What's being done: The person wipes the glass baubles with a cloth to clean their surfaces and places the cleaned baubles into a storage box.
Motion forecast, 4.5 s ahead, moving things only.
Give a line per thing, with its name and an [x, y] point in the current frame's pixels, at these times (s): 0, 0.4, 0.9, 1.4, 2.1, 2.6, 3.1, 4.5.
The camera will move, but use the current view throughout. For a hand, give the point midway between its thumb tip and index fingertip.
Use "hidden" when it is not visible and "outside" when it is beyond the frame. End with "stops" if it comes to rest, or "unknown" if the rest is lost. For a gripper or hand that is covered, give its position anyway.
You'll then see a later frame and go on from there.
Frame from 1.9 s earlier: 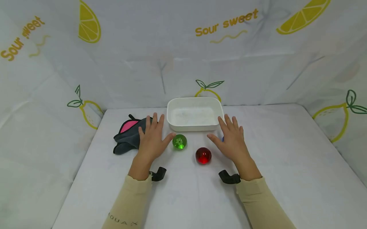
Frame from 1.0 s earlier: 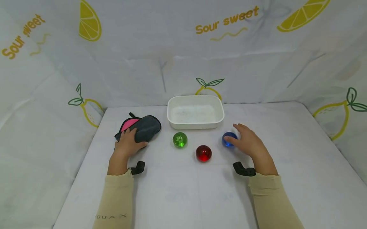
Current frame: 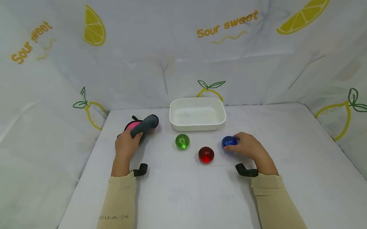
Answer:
grey and pink cleaning cloth: [142, 127] [138, 113] [182, 119] [194, 130] [195, 130] [195, 130] [198, 130] [197, 132]
blue glass bauble: [229, 143] [226, 130] [205, 124] [203, 131] hidden hidden hidden [205, 127]
left hand: [141, 133] [141, 119] [177, 120] [195, 130] [196, 126] [190, 123] [194, 125] [196, 128]
right hand: [234, 143] [230, 131] [209, 125] [205, 131] [199, 135] [202, 132] [205, 129] [211, 125]

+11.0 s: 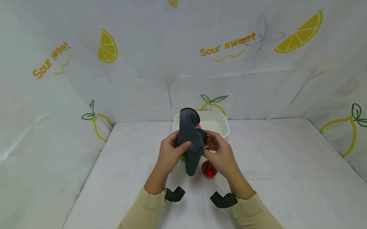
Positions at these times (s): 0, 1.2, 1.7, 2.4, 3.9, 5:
right hand: [206, 140] [212, 136] [215, 136] [211, 134] [210, 144] [210, 141]

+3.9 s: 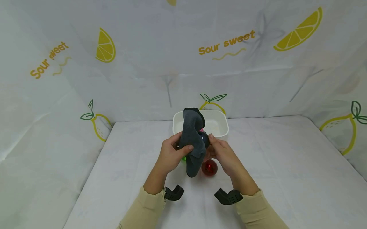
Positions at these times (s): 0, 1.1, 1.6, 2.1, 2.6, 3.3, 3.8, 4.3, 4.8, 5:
right hand: [210, 143] [210, 140] [209, 137] [212, 137] [211, 135] [212, 138] [207, 139] [211, 142] [209, 141] [208, 141]

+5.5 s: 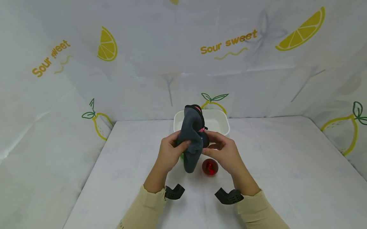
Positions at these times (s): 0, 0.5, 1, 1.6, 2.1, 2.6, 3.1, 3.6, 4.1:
right hand: [207, 141] [207, 139] [211, 135] [208, 137] [210, 137] [209, 135] [210, 137] [211, 136] [214, 136]

